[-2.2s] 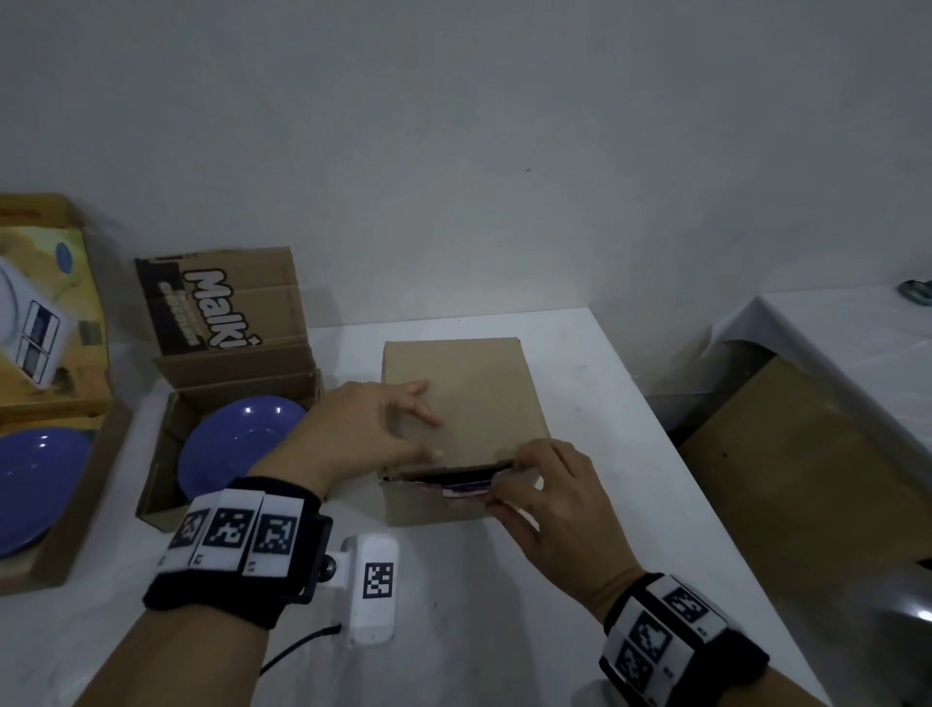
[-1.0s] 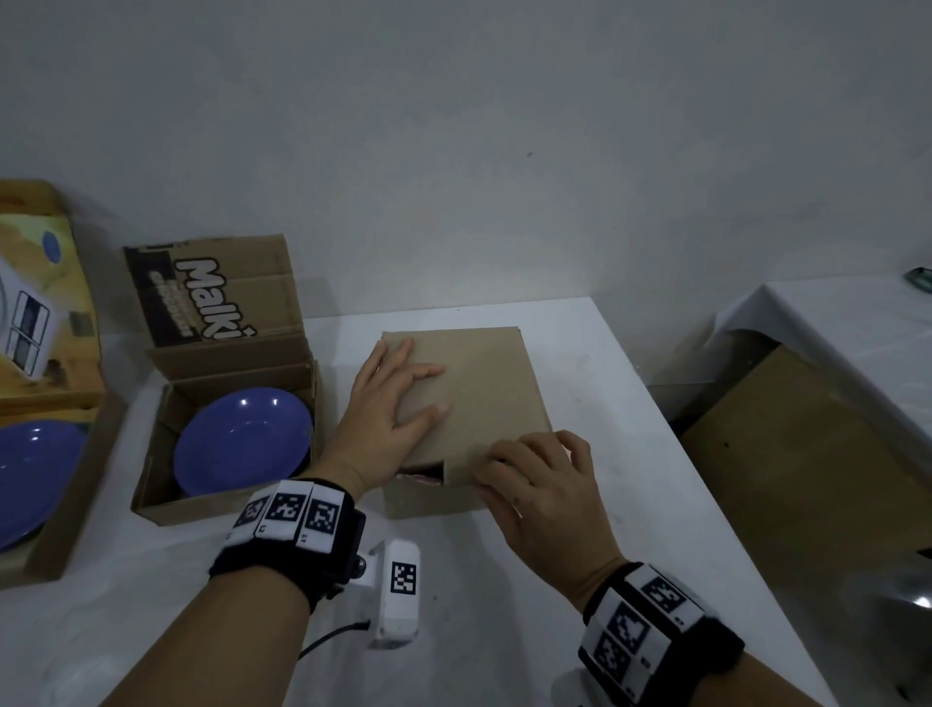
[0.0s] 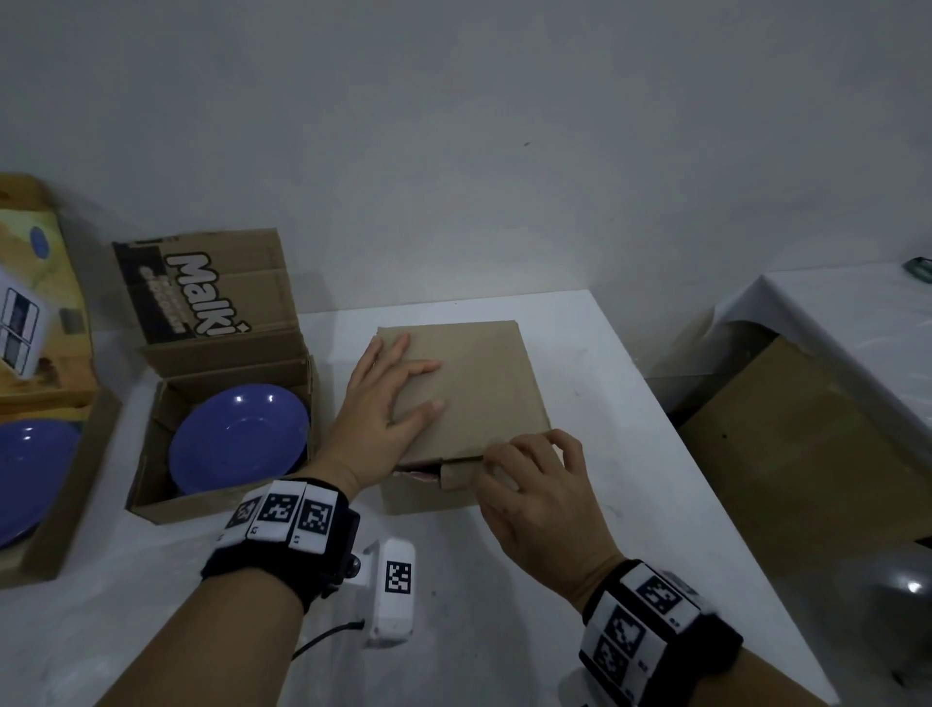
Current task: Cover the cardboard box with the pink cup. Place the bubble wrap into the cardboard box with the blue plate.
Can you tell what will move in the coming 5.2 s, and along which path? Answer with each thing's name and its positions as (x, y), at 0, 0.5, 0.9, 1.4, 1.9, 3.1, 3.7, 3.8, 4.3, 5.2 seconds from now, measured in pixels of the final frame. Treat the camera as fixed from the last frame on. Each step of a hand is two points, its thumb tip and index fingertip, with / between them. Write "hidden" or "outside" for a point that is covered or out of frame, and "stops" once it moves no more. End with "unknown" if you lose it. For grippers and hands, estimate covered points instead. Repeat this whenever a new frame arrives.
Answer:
tall plain cardboard box: (457, 410) (457, 410) (458, 408) (461, 395) (459, 386) stops
clear bubble wrap sheet: hidden hidden hidden hidden hidden (214, 653) (212, 492) (248, 460) (222, 487) (249, 457)
left hand: (440, 404)/(441, 364) (440, 404)/(441, 364) (441, 405)/(440, 364) (443, 384)/(446, 349) (446, 377)/(448, 343) (151, 477)/(149, 427) (157, 467)/(152, 433) (157, 468)/(153, 435) (142, 453)/(153, 437) (171, 449)/(195, 409)
right hand: (488, 481)/(490, 486) (488, 475)/(491, 479) (457, 468)/(461, 405) (433, 446)/(467, 371) (482, 418)/(472, 373) (200, 677)/(210, 583) (272, 470)/(220, 478) (298, 429)/(261, 440) (229, 496)/(229, 468) (275, 495)/(285, 488)

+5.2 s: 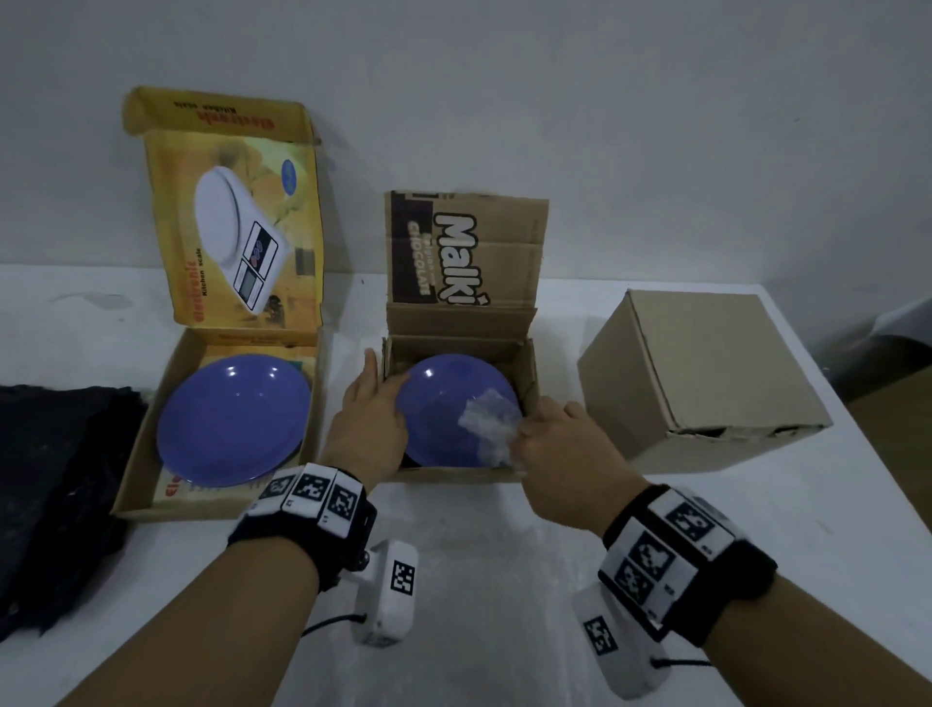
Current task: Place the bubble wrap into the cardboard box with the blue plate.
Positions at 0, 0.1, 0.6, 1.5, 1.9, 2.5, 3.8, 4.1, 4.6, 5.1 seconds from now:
clear bubble wrap sheet: (492, 426) (494, 426) (494, 443) (497, 457) (504, 462) stops
clear bubble wrap sheet: hidden hidden hidden hidden (466, 614) (535, 476) (480, 371) (491, 367) (495, 381) (495, 381)
clear bubble wrap sheet: hidden hidden hidden hidden hidden hidden hidden hidden (450, 599) (438, 538)
left hand: (395, 404)/(409, 366) (395, 402)/(409, 362) (397, 404)/(411, 365) (393, 409)/(405, 374) (396, 402)/(391, 355) (395, 408)/(389, 359) (407, 405)/(409, 368) (406, 407)/(410, 369) (398, 404)/(393, 360) (398, 418)/(394, 369)
right hand: (524, 468)/(525, 462) (513, 448)/(524, 452) (504, 433)/(490, 392) (509, 433)/(507, 435) (448, 531)/(433, 492) (553, 416)/(513, 412) (491, 372)/(487, 366) (496, 392)/(475, 369) (448, 546)/(433, 534) (488, 528)/(488, 516)

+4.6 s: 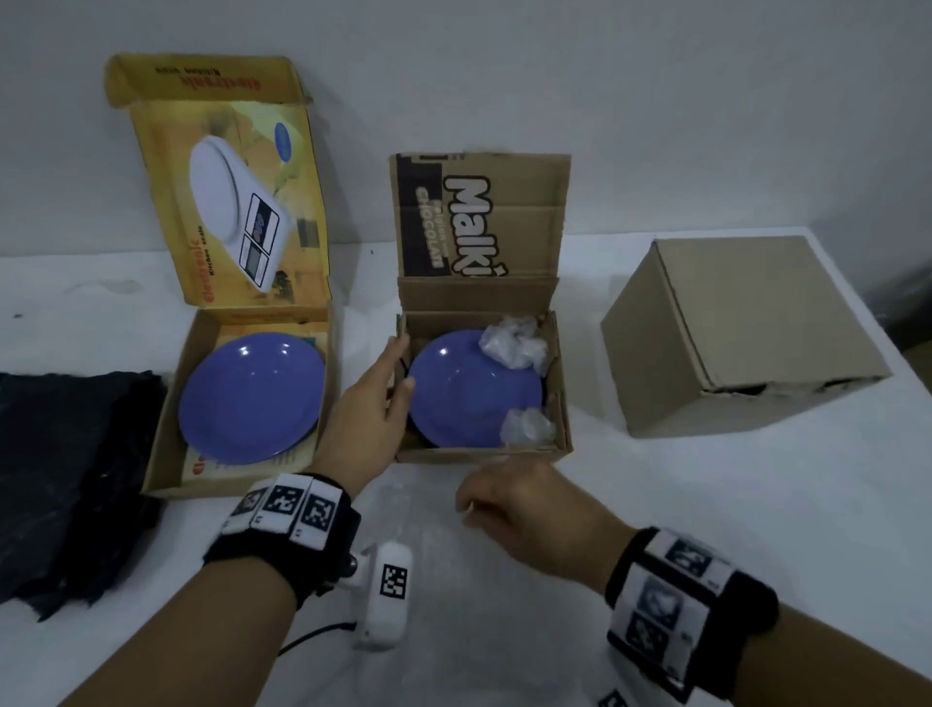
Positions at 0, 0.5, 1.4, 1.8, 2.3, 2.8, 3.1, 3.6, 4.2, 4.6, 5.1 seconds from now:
clear bubble wrap sheet: (473, 568) (457, 509) (444, 378) (426, 404) (420, 403) (428, 398) (444, 415) stops
clear bubble wrap sheet: hidden hidden hidden hidden hidden hidden (464, 586) (483, 592) (433, 343) (412, 353) (414, 355)
left hand: (412, 375)/(404, 330) (413, 389)/(406, 339) (396, 377)/(386, 336) (399, 368)/(389, 324) (399, 367)/(390, 322) (400, 369)/(390, 323) (400, 362)/(396, 324) (401, 363)/(395, 326) (401, 364)/(399, 329) (405, 372)/(384, 319) (406, 370)/(404, 339)
right hand: (469, 516)/(454, 504) (509, 496)/(509, 485) (447, 403)/(437, 412) (429, 415)/(428, 381) (419, 437)/(430, 366) (419, 441)/(437, 374) (452, 496)/(447, 458) (496, 546)/(472, 537) (472, 346)/(462, 328) (426, 374)/(416, 355) (435, 380)/(428, 357)

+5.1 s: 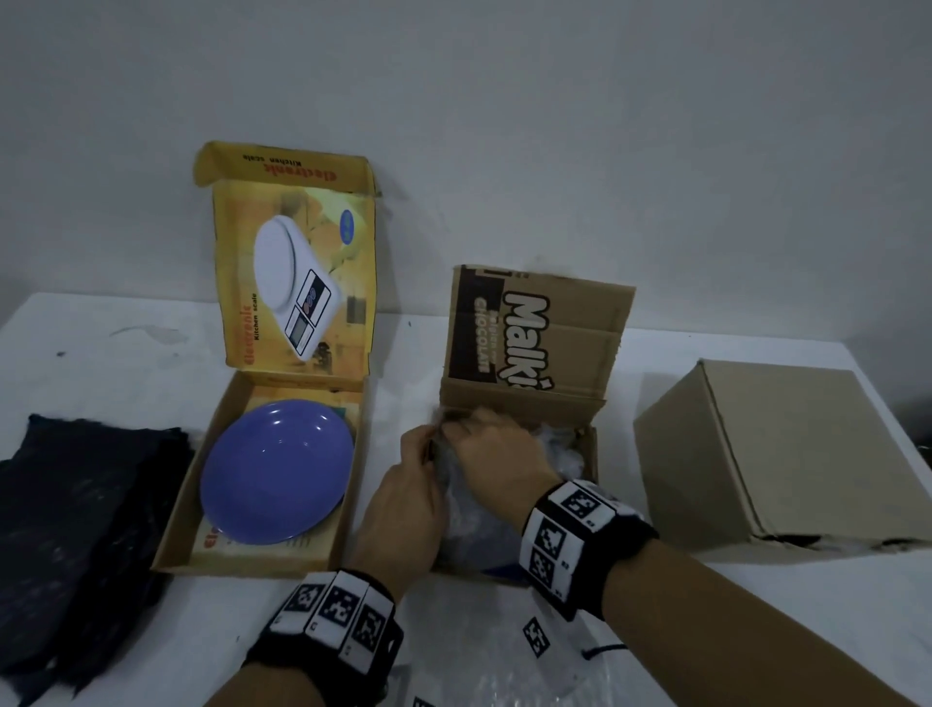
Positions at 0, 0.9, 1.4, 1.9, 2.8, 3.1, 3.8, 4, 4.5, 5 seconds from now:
clear bubble wrap sheet: (495, 656) (495, 656) (495, 656) outside (523, 456) (492, 480) (502, 491) (505, 492) (497, 489) (507, 491)
left hand: (437, 462)/(438, 428) (439, 459)/(440, 424) (431, 461)/(441, 421) (427, 456)/(438, 429) (431, 447)/(440, 434) (466, 462)/(448, 410) (477, 473)/(476, 413) (466, 477)/(469, 415) (459, 458)/(466, 418) (458, 469)/(463, 416)
right hand: (463, 472)/(458, 447) (464, 465)/(440, 438) (504, 660)/(484, 586) (550, 681)/(552, 679) (465, 505)/(499, 413) (476, 537)/(469, 442) (526, 555)/(482, 442) (539, 543)/(526, 421) (466, 536)/(490, 430) (568, 532)/(523, 439)

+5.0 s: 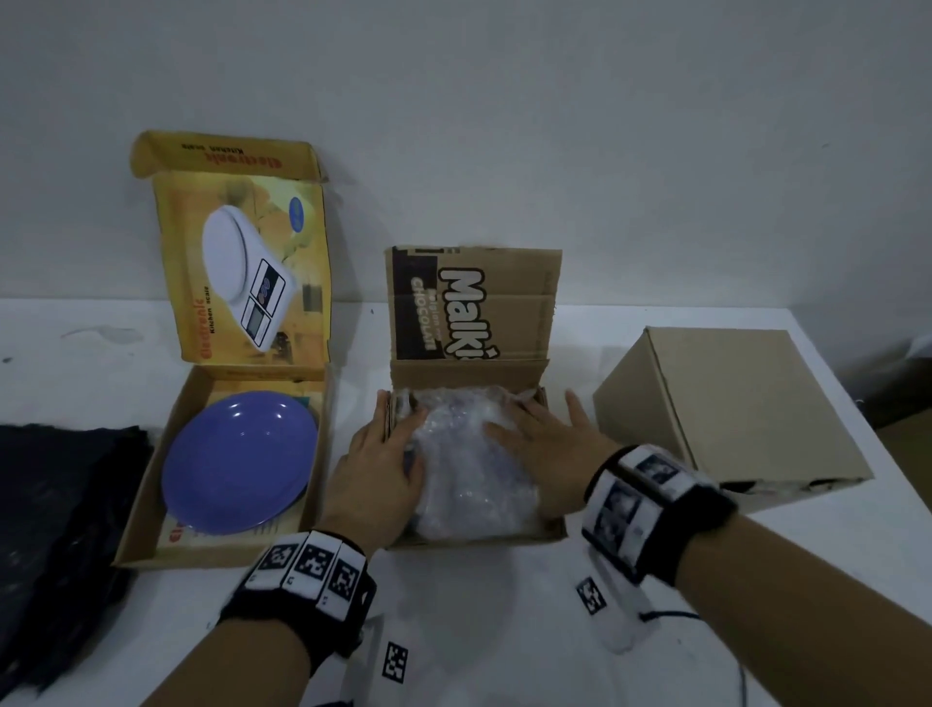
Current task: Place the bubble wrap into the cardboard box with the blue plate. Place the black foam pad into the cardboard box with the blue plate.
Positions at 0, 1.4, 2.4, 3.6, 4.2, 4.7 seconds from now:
Malki cardboard box: (469, 434) (472, 437) (476, 454) stops
left hand: (422, 447)/(425, 397) (382, 362)/(377, 340) (435, 460)/(436, 409) (434, 454)/(432, 406) (438, 456)/(437, 407) (334, 460)/(352, 422)
right hand: (530, 500)/(484, 415) (565, 342)/(546, 350) (535, 444)/(557, 437) (501, 557)/(495, 579) (464, 537)/(460, 455) (398, 516)/(413, 446)

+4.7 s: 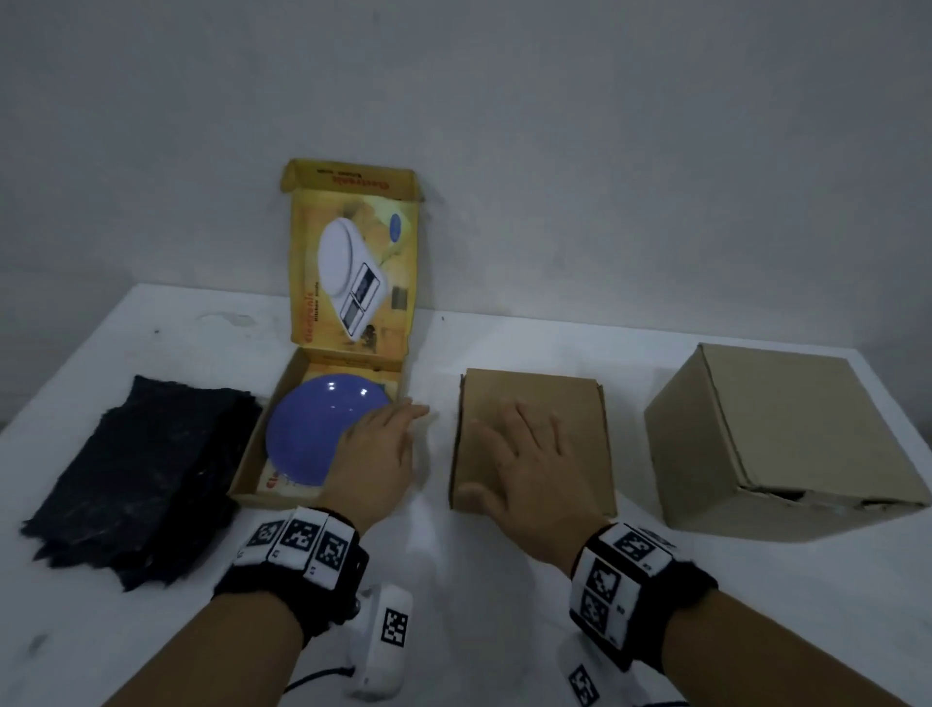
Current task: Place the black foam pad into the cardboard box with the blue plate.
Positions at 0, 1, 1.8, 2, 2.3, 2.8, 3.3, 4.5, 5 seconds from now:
stack of black foam pads: (150, 478) (150, 478) (184, 462) (182, 484) (218, 584) (214, 609) stops
single black foam pad: hidden hidden hidden hidden hidden (190, 577) (321, 445) (322, 469) (329, 491)
left hand: (408, 434)/(426, 404) (273, 458)/(293, 414) (90, 414)/(115, 395) (85, 404)/(109, 386) (155, 409)/(179, 388) (249, 440)/(273, 412) (265, 450)/(275, 425) (284, 438)/(288, 401) (283, 437)/(290, 402)
right hand: (464, 481)/(477, 429) (357, 489)/(372, 495) (165, 508)/(143, 442) (173, 518)/(152, 487) (264, 575)/(191, 563) (256, 566)/(240, 561) (355, 453)/(360, 441) (349, 478)/(336, 476) (357, 489)/(357, 497)

